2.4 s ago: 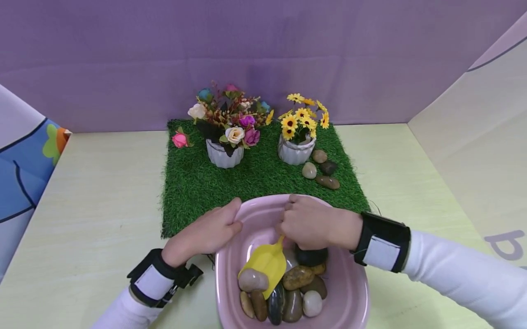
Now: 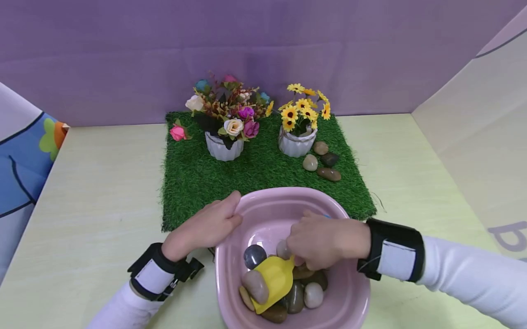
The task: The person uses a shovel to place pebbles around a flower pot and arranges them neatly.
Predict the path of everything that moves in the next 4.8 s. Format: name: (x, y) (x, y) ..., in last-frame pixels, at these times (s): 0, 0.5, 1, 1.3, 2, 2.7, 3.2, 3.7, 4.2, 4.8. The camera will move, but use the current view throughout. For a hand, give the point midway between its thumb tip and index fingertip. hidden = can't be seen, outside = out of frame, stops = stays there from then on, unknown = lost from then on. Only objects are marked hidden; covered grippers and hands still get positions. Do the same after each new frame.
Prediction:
yellow toy shovel: (278, 273) (279, 274) (279, 264) (281, 258) (281, 246) (283, 229) (274, 241) (273, 242) (276, 255) (276, 261)
pale pinkish-gray pebble: (255, 286) (255, 287) (255, 274) (253, 272) (249, 261) (250, 259) (250, 261) (250, 262) (247, 274) (246, 278)
round blue-gray pebble: (254, 256) (254, 256) (254, 256) (254, 256) (254, 256) (254, 256) (258, 254) (259, 255) (257, 269) (255, 276)
long dark streaked pebble: (284, 301) (284, 301) (284, 301) (284, 301) (284, 301) (284, 301) (269, 286) (271, 288) stops
right hand: (299, 259) (295, 262) (300, 251) (307, 246) (309, 235) (304, 219) (293, 226) (289, 225) (298, 243) (294, 246)

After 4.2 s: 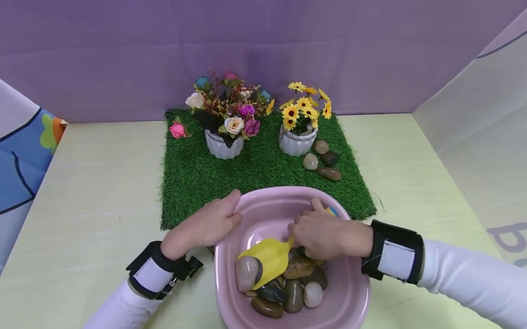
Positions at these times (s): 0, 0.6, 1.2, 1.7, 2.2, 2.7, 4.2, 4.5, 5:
yellow toy shovel: (276, 254) (276, 260) (279, 252) (289, 238) (301, 227) (317, 189) (340, 163) (341, 165) (338, 176)
pale pinkish-gray pebble: (246, 273) (245, 277) (267, 248) (275, 237) (286, 227) (301, 187) (330, 156) (331, 158) (328, 169)
round blue-gray pebble: (258, 270) (256, 276) (242, 266) (252, 253) (263, 243) (277, 198) (308, 153) (310, 153) (308, 162)
right hand: (298, 243) (294, 246) (292, 240) (296, 224) (307, 215) (324, 186) (346, 168) (346, 173) (344, 184)

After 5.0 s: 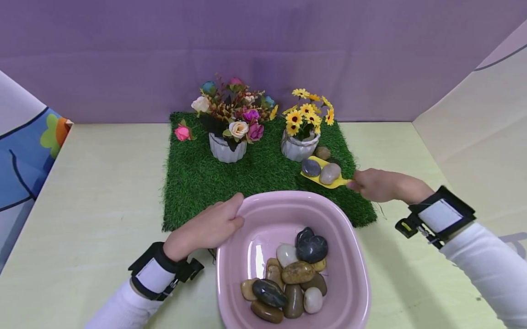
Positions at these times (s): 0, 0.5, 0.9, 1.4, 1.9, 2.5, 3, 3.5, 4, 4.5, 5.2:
yellow toy shovel: (340, 182) (338, 190) (336, 192) (333, 192) (339, 189) (349, 192) (354, 173) (347, 178) (322, 208) (301, 236) (293, 241)
pale pinkish-gray pebble: (330, 174) (329, 182) (327, 185) (322, 184) (319, 182) stops
round blue-gray pebble: (310, 167) (310, 176) (308, 179) (304, 177) stops
right hand: (345, 189) (342, 198) (342, 198) (341, 197) (349, 194) (364, 193) (370, 180) (361, 178) (339, 198) (316, 217) (306, 218)

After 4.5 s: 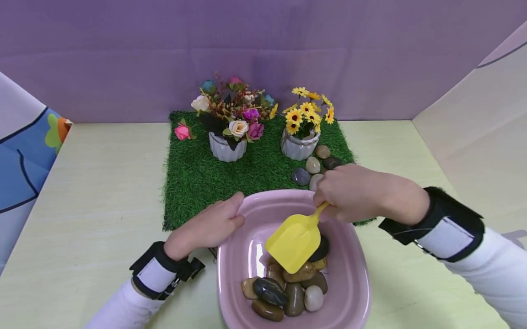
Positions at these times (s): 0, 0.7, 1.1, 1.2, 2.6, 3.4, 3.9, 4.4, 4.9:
yellow toy shovel: (301, 235) (293, 240) (289, 239) (285, 242) (269, 279) (267, 286) (276, 275) (275, 270) (277, 270)
long dark streaked pebble: (270, 292) (270, 292) (270, 292) (270, 292) (271, 303) (262, 304) (269, 297) stops
small tan pebble: (249, 288) (249, 288) (249, 288) (249, 288) (249, 288) (249, 288) (251, 272) stops
right hand: (317, 216) (306, 217) (304, 220) (302, 223) (287, 256) (291, 269) (288, 256) (283, 242) (286, 246)

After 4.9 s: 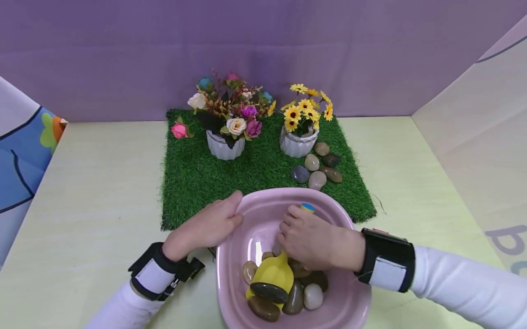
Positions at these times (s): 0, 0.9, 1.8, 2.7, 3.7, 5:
yellow toy shovel: (277, 269) (279, 269) (281, 262) (279, 269) (293, 245) (336, 184)
long dark streaked pebble: (269, 292) (270, 287) (269, 278) (269, 285) (282, 260) (325, 191)
long dark brown pebble: (263, 309) (257, 311) (252, 297) (249, 306) (265, 279) (308, 200)
right hand: (286, 245) (290, 249) (293, 249) (294, 257) (305, 235) (340, 180)

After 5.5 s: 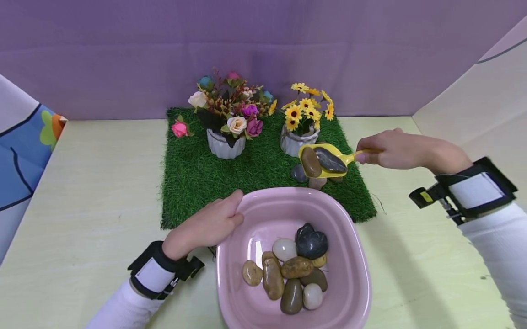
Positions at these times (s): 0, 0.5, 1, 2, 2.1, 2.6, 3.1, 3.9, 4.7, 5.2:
yellow toy shovel: (343, 160) (343, 150) (334, 157) (322, 170) (322, 170) (320, 170) (318, 165) (335, 163) (332, 161) (324, 179)
long dark streaked pebble: (330, 161) (331, 149) (322, 157) (310, 170) (309, 171) (301, 169) (295, 161) stops
long dark brown pebble: (310, 162) (311, 148) (303, 155) (291, 170) (289, 170) (281, 170) stops
right hand: (350, 160) (348, 152) (341, 159) (327, 170) (327, 171) (327, 172) (332, 166) (353, 166) (349, 162) (341, 171)

